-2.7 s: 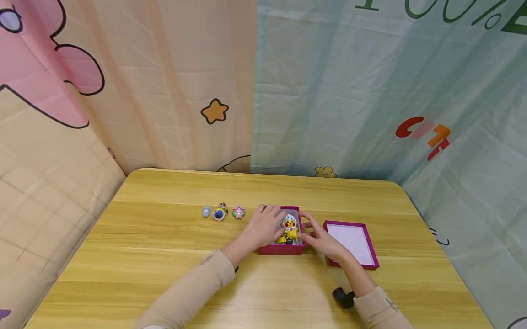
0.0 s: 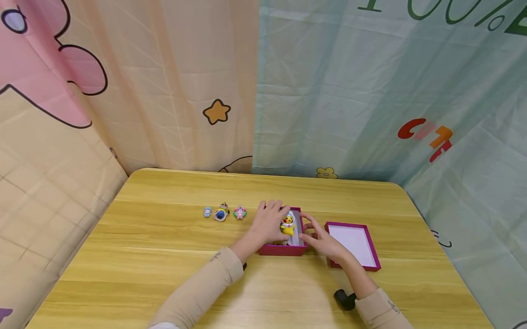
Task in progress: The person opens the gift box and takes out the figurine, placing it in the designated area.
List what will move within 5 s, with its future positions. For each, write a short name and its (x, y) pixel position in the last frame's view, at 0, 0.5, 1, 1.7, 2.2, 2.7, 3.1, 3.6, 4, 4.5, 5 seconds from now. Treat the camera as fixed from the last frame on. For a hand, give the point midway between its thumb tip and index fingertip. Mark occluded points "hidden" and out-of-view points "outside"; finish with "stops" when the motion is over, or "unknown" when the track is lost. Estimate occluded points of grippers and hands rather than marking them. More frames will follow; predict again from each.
yellow figurine with white hood: (287, 224) (276, 217) (257, 210) (219, 207) (196, 207) (190, 210) stops
left hand: (289, 224) (276, 218) (257, 211) (217, 208) (194, 207) (186, 210) (185, 208) stops

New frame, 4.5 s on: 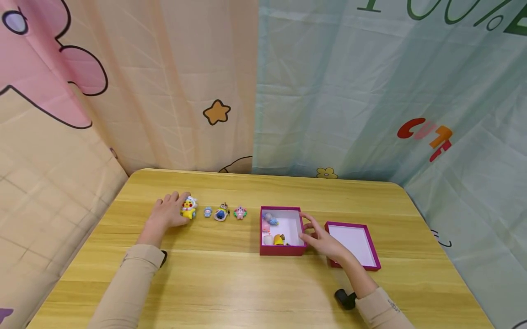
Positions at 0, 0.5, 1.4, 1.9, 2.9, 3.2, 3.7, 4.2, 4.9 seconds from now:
left hand: (185, 206) (185, 206) (236, 203) (269, 218) (286, 237) (286, 237) (286, 236) (288, 233) (289, 226)

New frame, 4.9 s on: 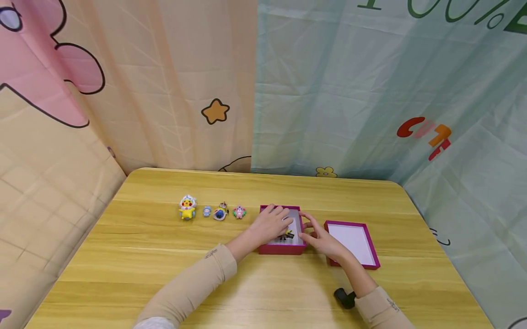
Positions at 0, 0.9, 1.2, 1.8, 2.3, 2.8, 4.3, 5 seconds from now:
yellow and black figurine: (287, 235) (264, 217) (249, 223) (241, 235) (239, 237) (241, 237) hidden (236, 229)
left hand: (288, 225) (260, 208) (247, 213) (242, 225) (241, 226) (243, 227) (261, 221) (277, 233)

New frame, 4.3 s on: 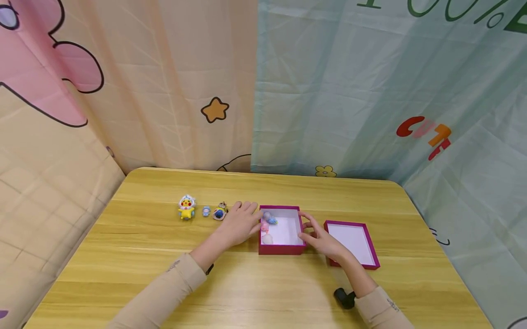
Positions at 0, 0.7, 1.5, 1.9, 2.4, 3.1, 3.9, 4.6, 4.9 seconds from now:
left hand: (261, 220) (277, 232) (275, 238) (274, 239) (275, 239) (277, 236) (279, 232) (278, 231) (283, 231)

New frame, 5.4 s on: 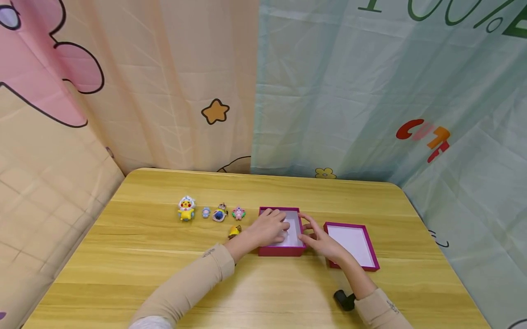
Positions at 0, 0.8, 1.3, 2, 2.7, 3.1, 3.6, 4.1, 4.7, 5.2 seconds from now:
round pale pink figurine: hidden hidden hidden (281, 236) (281, 236) (281, 229) (259, 218) (233, 219) (218, 234) (217, 235)
left hand: (286, 235) (283, 233) (277, 239) (282, 236) (284, 232) (284, 224) (261, 214) (233, 217) (221, 226) (219, 229)

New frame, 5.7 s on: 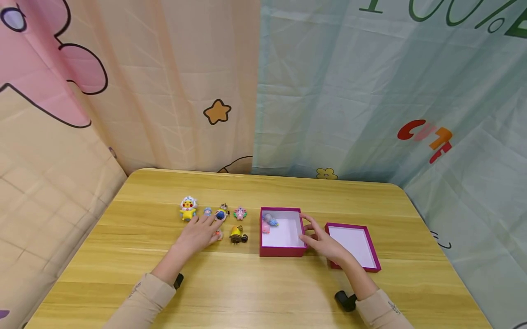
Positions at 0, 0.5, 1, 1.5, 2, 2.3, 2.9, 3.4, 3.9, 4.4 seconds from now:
left hand: (220, 228) (219, 230) (228, 223) (257, 220) (275, 221) (281, 224) (279, 224) (278, 224) (282, 224) (288, 224)

